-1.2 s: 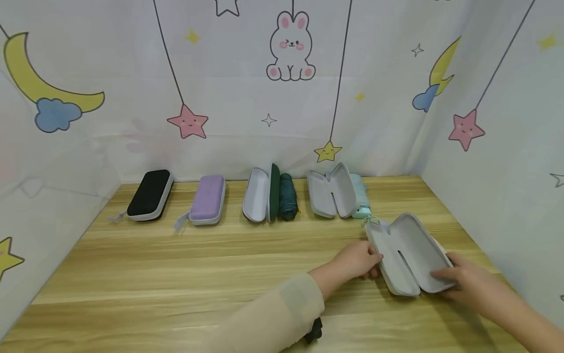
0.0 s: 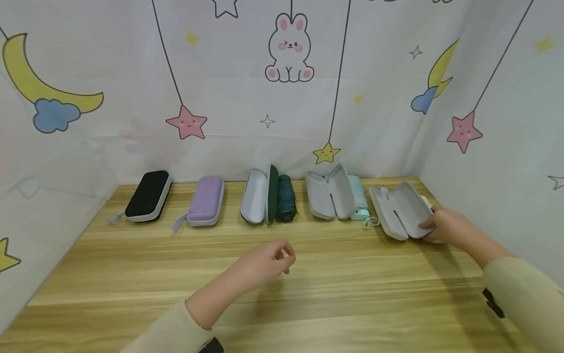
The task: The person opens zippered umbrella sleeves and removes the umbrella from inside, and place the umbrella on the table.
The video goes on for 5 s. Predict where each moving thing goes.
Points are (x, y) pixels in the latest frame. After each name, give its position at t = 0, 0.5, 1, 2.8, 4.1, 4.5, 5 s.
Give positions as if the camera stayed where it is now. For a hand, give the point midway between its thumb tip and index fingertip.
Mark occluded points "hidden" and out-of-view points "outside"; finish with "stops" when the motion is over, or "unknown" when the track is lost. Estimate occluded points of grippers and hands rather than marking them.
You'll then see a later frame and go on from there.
beige umbrella case with grey lining: (402, 211) (390, 197) stops
cream folded umbrella: (427, 204) (418, 192) (414, 187) (422, 202) stops
purple zippered umbrella case: (205, 201) (205, 201) (205, 201) (208, 197) (202, 223) (203, 233) (212, 242)
left hand: (291, 257) (261, 259) (248, 251) (200, 197) (186, 224) (184, 234) (193, 242)
right hand: (414, 233) (404, 216) (400, 210) (317, 248) (285, 255) (275, 249) (261, 242)

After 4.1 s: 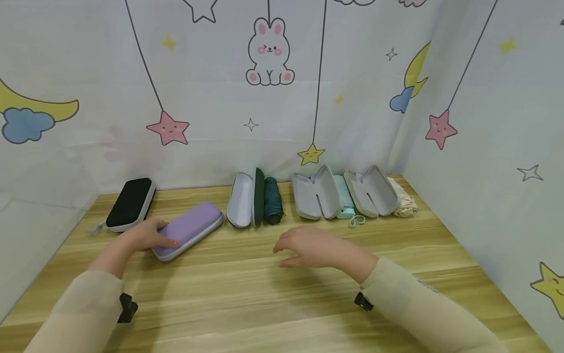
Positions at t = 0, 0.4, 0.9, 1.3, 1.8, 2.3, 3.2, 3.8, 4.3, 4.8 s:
purple zippered umbrella case: (188, 230) (189, 241) (199, 250) (214, 255) (241, 259) (269, 258) (291, 253) (292, 253) (291, 257) (296, 254)
left hand: (171, 232) (170, 242) (179, 250) (196, 254) (227, 257) (254, 254) (267, 239) (258, 239) (257, 244) (252, 250)
right hand: (274, 258) (263, 253) (249, 247) (250, 245) (251, 248) (272, 250) (293, 247) (293, 247) (295, 248) (301, 247)

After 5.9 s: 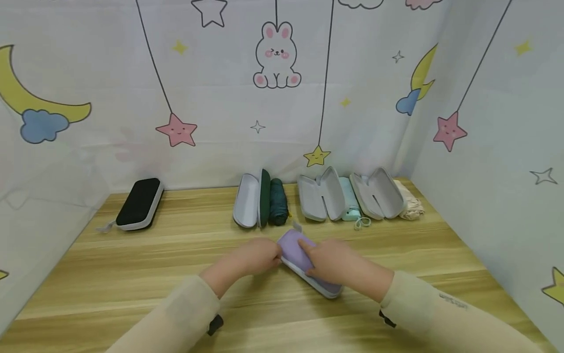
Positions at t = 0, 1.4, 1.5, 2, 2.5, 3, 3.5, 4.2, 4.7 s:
purple zippered umbrella case: (306, 263) (302, 264) (301, 263) (296, 261) (294, 259) stops
left hand: (272, 260) (271, 260) (272, 262) (269, 278) (272, 291) (280, 296) (286, 304) (273, 262) (273, 263)
right hand: (298, 256) (303, 275) (302, 275) (292, 273) (288, 270) (288, 270) (290, 276) (289, 297) (290, 298)

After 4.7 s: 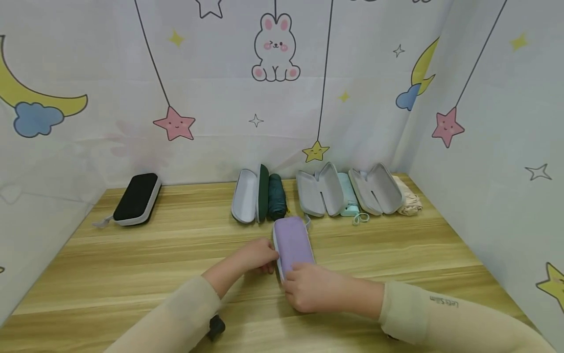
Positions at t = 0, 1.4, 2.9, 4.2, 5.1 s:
right hand: (288, 293) (316, 271) (298, 243) (277, 254) (286, 288)

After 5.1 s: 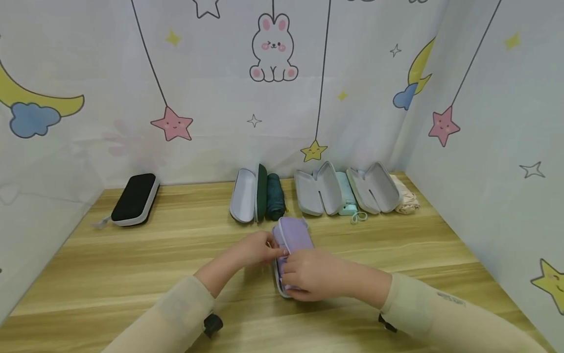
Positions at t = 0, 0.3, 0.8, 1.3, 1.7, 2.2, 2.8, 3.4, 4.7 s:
purple zippered umbrella case: (293, 251) (296, 252) (302, 252) (309, 256) (312, 255) (313, 254) (312, 253) (308, 252) (278, 257)
purple folded umbrella: (282, 265) (282, 265) (282, 265) (292, 258) (295, 255) (297, 254) (296, 252) (295, 251) (322, 248)
left hand: (276, 252) (269, 254) (269, 258) (271, 255) (274, 251) (275, 250) (276, 249) (271, 249) (245, 253)
right hand: (285, 287) (291, 284) (292, 262) (285, 242) (286, 238) (290, 235) (290, 235) (289, 234) (313, 232)

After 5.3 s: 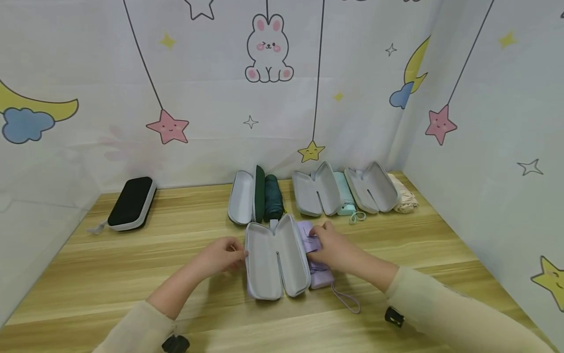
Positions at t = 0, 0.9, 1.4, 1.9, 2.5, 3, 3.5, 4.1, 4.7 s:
purple zippered umbrella case: (278, 258) (278, 256) (269, 258) (249, 262) (220, 262) (201, 259) (187, 251) (180, 237) (181, 218)
purple folded umbrella: (316, 255) (315, 254) (299, 259) (278, 263) (252, 262) (235, 261) (220, 254) (211, 241) (210, 222)
left hand: (242, 254) (278, 289) (271, 296) (247, 301) (214, 301) (196, 296) (183, 287) (175, 269) (176, 246)
right hand: (304, 244) (314, 264) (300, 270) (278, 274) (252, 277) (231, 275) (217, 268) (207, 255) (206, 237)

